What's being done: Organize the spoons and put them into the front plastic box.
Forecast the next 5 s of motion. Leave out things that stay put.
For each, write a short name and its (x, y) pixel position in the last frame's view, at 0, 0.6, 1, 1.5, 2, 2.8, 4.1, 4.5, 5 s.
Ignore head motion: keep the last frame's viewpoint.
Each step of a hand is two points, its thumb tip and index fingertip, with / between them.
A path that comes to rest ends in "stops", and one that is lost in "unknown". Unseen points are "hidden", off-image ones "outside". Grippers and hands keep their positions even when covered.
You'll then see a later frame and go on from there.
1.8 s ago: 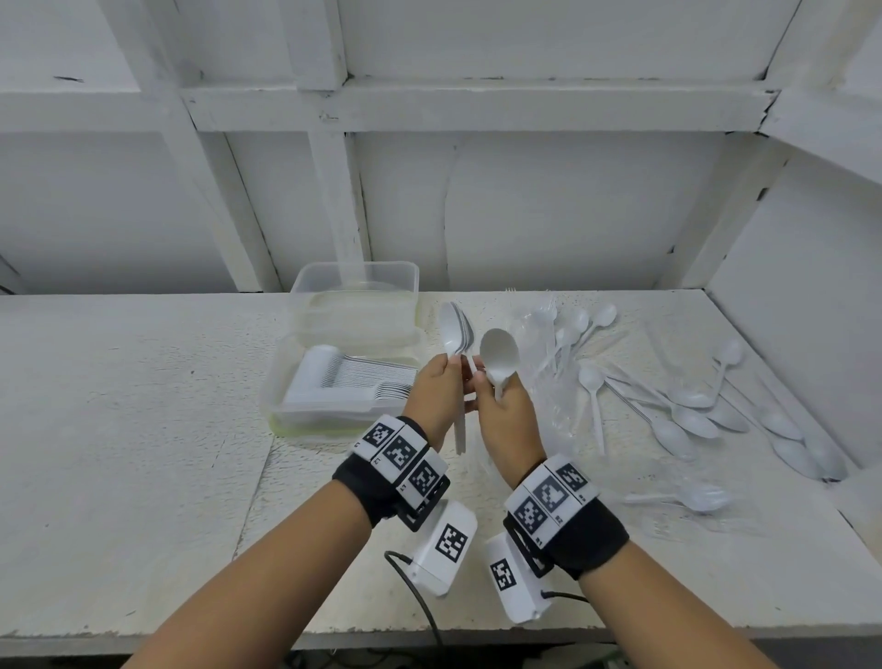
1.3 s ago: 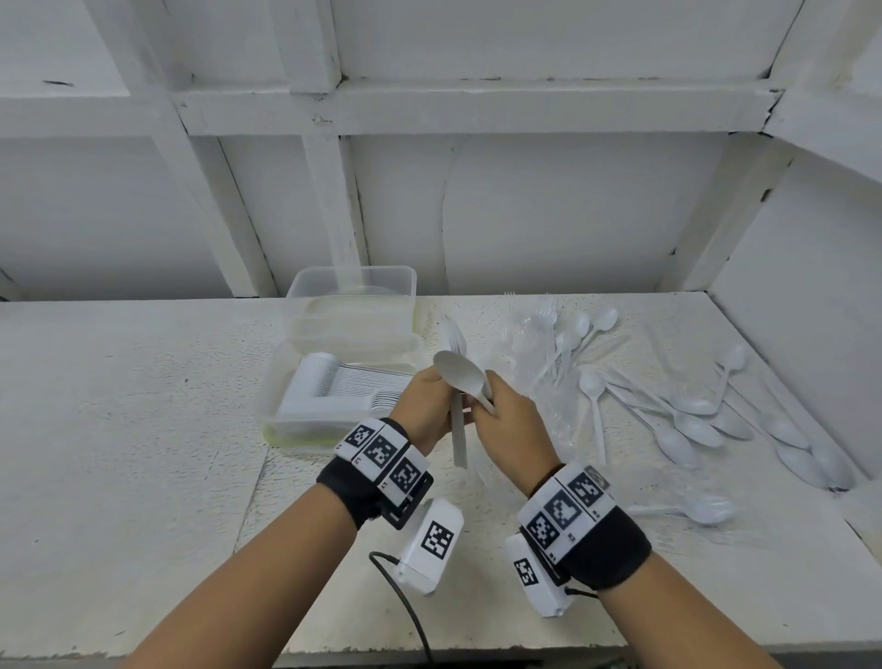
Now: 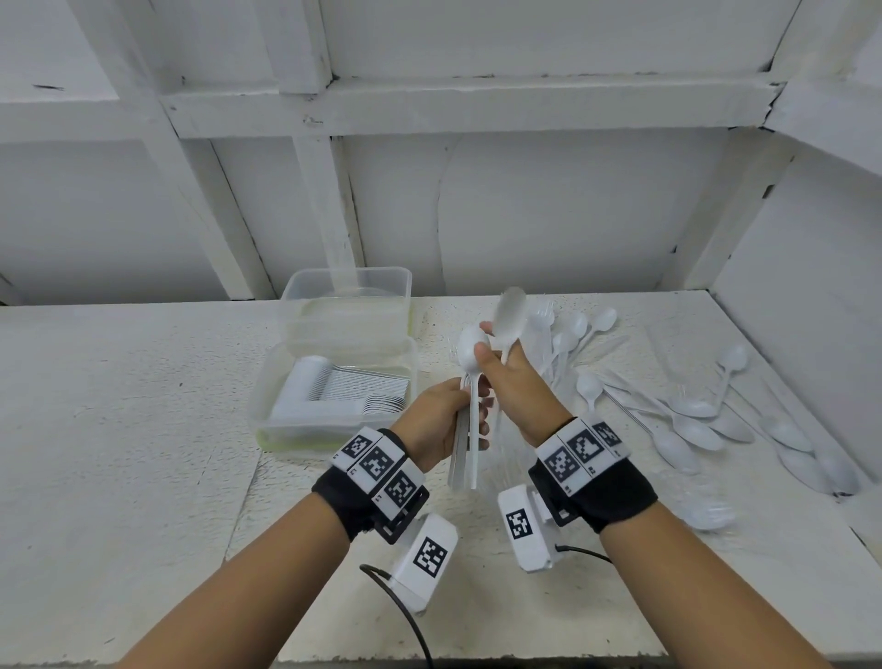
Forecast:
stack of white plastic spoons: (467, 406) (466, 402) (457, 395) (460, 385) (452, 385) (416, 369) (340, 399) stops
left hand: (474, 395)/(493, 397) (474, 369)/(494, 391) (458, 370)/(474, 383) (458, 364)/(472, 377) (459, 365)/(472, 378) (398, 387)/(388, 387) (257, 377)/(271, 357) stops
right hand: (476, 341)/(476, 324) (488, 345)/(473, 326) (494, 345)/(517, 344) (476, 371)/(466, 364) (470, 367)/(469, 359) (449, 350)/(430, 344) (351, 394)/(351, 389) (345, 371)/(354, 387) (350, 372)/(354, 378)

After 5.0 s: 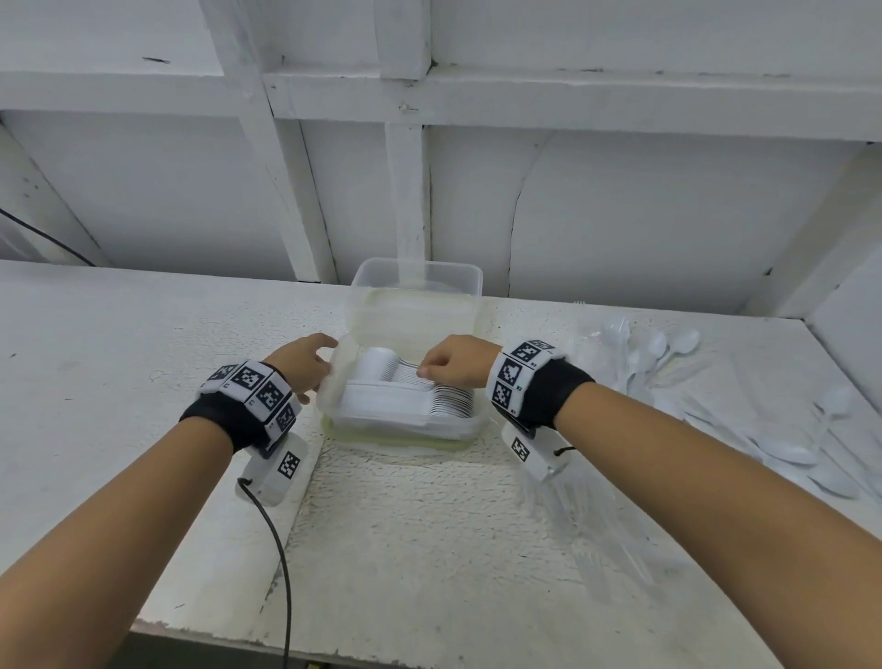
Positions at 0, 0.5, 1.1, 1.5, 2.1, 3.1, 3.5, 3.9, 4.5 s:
bunch of white plastic spoons: hidden hidden hidden (617, 359) (593, 357) (656, 388) (648, 392) (635, 390) (639, 353)
white plastic spoon: (670, 355) (670, 355) (670, 355) (670, 355) (657, 370) (764, 340) (706, 366) (696, 361) (793, 309)
white plastic spoon: hidden hidden hidden hidden hidden hidden hidden (668, 375) (734, 329)
left hand: (325, 364)/(336, 345) (569, 357)/(574, 349) (679, 451)/(660, 446) (602, 386)/(614, 381) (587, 371)/(590, 374) (647, 411)/(631, 404) (638, 413)/(629, 409) (626, 403)/(615, 394) (641, 366)/(632, 376)
right hand: (422, 370)/(423, 375) (620, 367)/(605, 364) (724, 432)/(713, 440) (693, 359)/(680, 365) (658, 376)/(659, 372) (762, 320)/(752, 315) (686, 363)/(697, 362) (684, 349)/(691, 377) (779, 296)/(780, 271)

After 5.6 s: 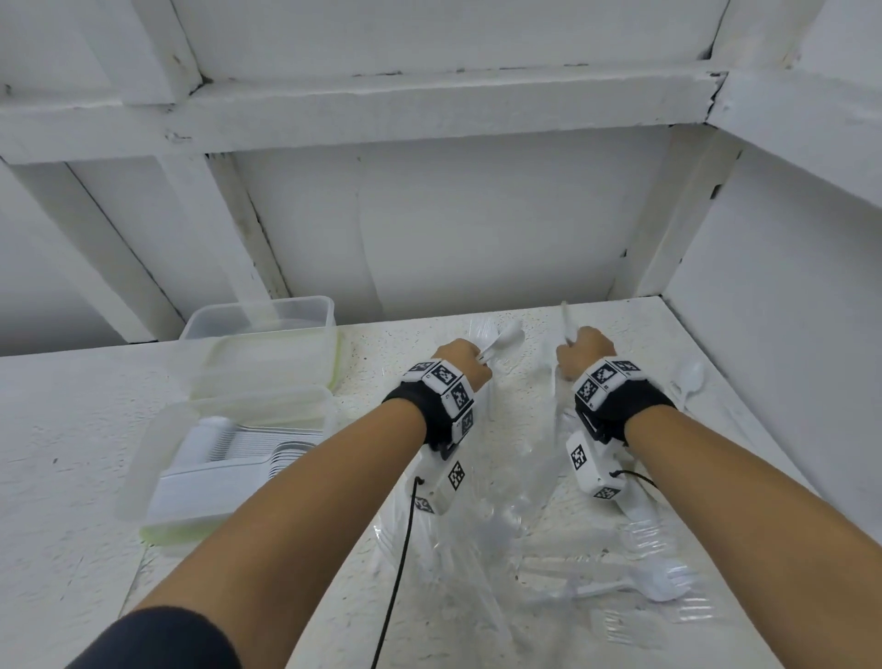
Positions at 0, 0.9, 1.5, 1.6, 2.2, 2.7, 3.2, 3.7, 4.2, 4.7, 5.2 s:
bunch of white plastic spoons: (491, 350) (530, 380) (459, 334) (441, 348) (362, 403) (369, 413) (367, 440) (373, 477) (383, 480) (361, 461) (376, 453)
white plastic spoon: (571, 338) (604, 332) (574, 325) (545, 338) (461, 406) (490, 411) (471, 419) (464, 425) (459, 427) (463, 421) (440, 437)
white plastic spoon: (560, 370) (585, 365) (550, 364) (530, 376) (413, 423) (431, 431) (407, 445) (407, 454) hidden hidden hidden
left hand: (478, 366)/(472, 374) (520, 412)/(509, 406) (475, 352)/(478, 353) (463, 361)/(469, 358) (391, 413)/(400, 406) (360, 399)/(392, 412) (361, 432)/(391, 454) (372, 441)/(387, 458) (382, 464)/(401, 482) (373, 445)/(392, 464) (378, 448)/(401, 456)
right hand: (563, 344)/(568, 350) (589, 327)/(588, 322) (534, 304)/(537, 314) (510, 311)/(517, 320) (414, 362)/(412, 379) (448, 384)/(444, 401) (428, 391)/(420, 401) (421, 395)/(418, 403) (412, 413)/(416, 419) (421, 386)/(445, 389) (415, 401)/(406, 408)

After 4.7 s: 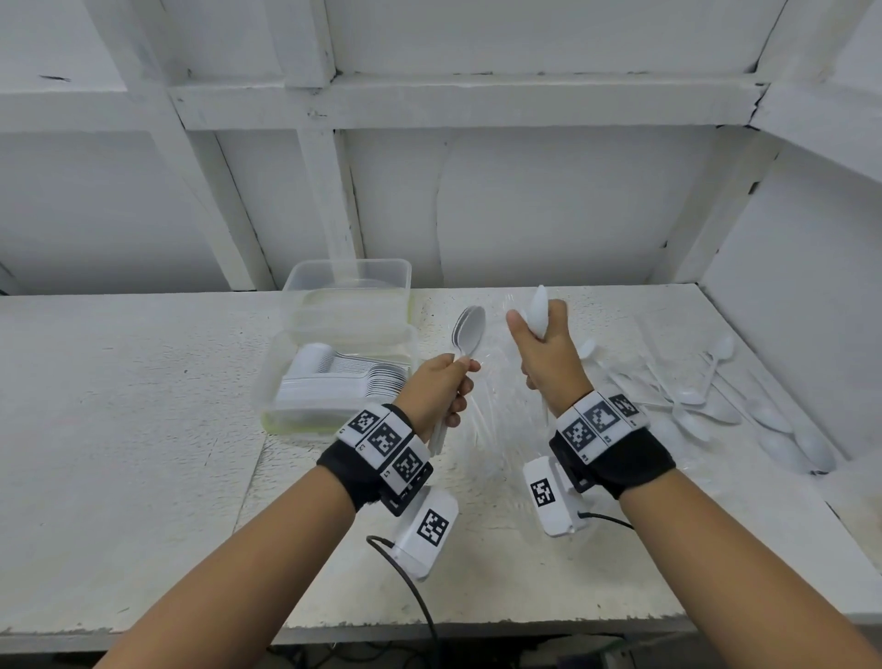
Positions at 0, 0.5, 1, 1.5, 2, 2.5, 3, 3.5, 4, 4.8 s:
bunch of white plastic spoons: (456, 366) (464, 364) (473, 374) (474, 377) (484, 381) (482, 384) (481, 387) (469, 363) (459, 363) (363, 348)
white plastic spoon: (539, 339) (518, 354) (510, 353) (530, 344) (525, 341) (529, 335) (525, 336) (499, 339) hidden hidden
left hand: (466, 355)/(481, 369) (467, 359)/(483, 369) (470, 359)/(486, 376) (473, 363)/(492, 374) (487, 356)/(506, 370) (486, 352)/(507, 367) (494, 364)/(501, 383) (472, 352)/(487, 362) (465, 358)/(478, 368) (361, 355)/(344, 363)
right hand: (508, 310)/(525, 316) (502, 322)/(490, 332) (491, 334)/(496, 318) (491, 318)/(491, 316) (504, 320)/(486, 308) (503, 318)/(487, 316) (497, 319)/(488, 313) (492, 326)/(493, 337) (498, 316)/(486, 321) (376, 355)/(377, 340)

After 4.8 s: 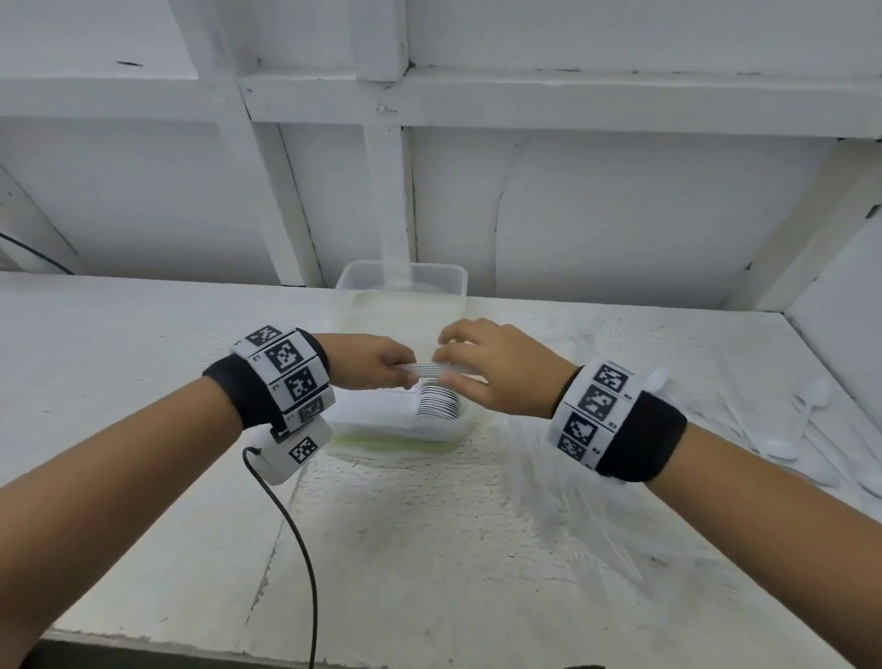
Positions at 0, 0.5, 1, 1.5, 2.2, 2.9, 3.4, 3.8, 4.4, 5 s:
bunch of white plastic spoons: (425, 370) (384, 345) (386, 376) (394, 384) (406, 380) stops
white plastic spoon: hidden hidden hidden hidden hidden (658, 391) (635, 347) (630, 338) (704, 413) (735, 430)
pair of white plastic spoons: hidden hidden hidden hidden hidden hidden hidden (715, 443) (812, 395) (812, 382)
left hand: (418, 373)/(400, 381) (333, 307)/(336, 303) (322, 354)/(323, 344) (322, 355)/(323, 344) (395, 311)/(403, 309) (635, 398)/(624, 409) (621, 369)/(617, 372) (611, 349)/(610, 355) (692, 429)/(685, 426) (700, 444)/(693, 436)
right hand: (438, 378)/(436, 358) (408, 351)/(400, 341) (405, 380)/(399, 371) (405, 379)/(401, 377) (526, 323)/(510, 333) (707, 430)/(690, 432) (730, 467)/(746, 465) (709, 448)/(716, 434) (780, 397)/(787, 393) (801, 387)/(786, 363)

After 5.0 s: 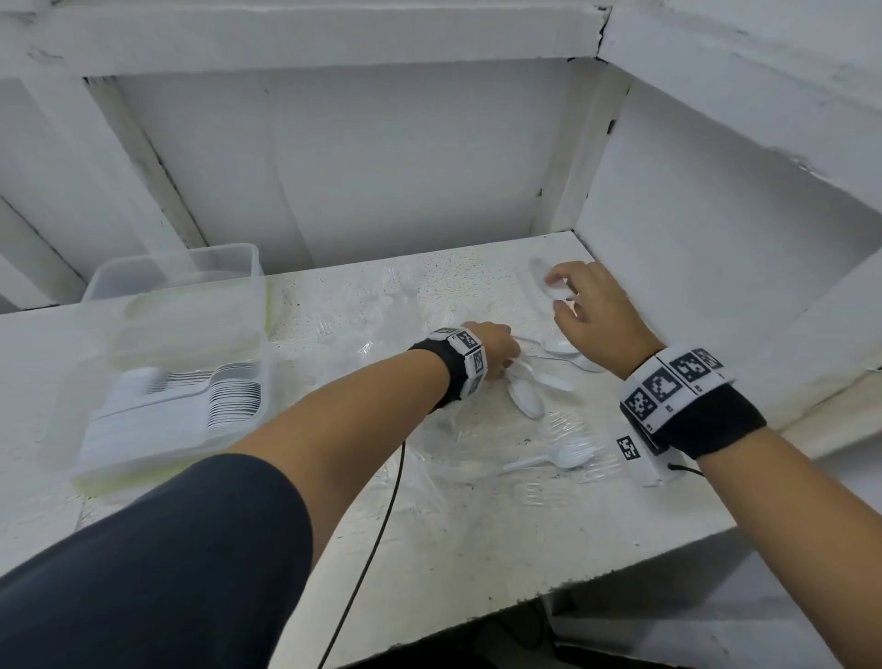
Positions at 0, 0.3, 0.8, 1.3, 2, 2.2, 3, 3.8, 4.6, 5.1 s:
white plastic spoon: (524, 350) (503, 335) (462, 305) (490, 354) (478, 332) (438, 301) (401, 334) (384, 351) (377, 352) (330, 338)
white plastic spoon: (513, 378) (515, 382) (470, 314) (493, 361) (489, 341) (452, 300) (415, 344) (396, 360) (392, 360) (346, 347)
pair of white plastic spoons: (565, 294) (551, 293) (530, 360) (566, 275) (583, 262) (559, 264) (565, 424) (529, 381) (533, 404) (473, 327)
white plastic spoon: (546, 459) (546, 459) (546, 459) (546, 459) (546, 459) (546, 459) (546, 459) (546, 459) (515, 429) (438, 353)
left hand: (506, 369)/(503, 363) (508, 370)/(505, 361) (459, 316)/(457, 328) (481, 356)/(476, 360) (464, 334)/(455, 342) (436, 308)/(442, 322) (408, 349)/(414, 372) (388, 366)/(398, 387) (384, 366)/(394, 387) (341, 358)/(356, 373)
right hand: (558, 301)/(545, 281) (558, 299)/(541, 277) (517, 374)/(542, 368) (573, 276)/(581, 293) (590, 226)/(591, 229) (554, 239)/(541, 251) (542, 436)/(564, 431) (505, 393)/(514, 379) (517, 423)/(523, 419) (441, 354)/(443, 351)

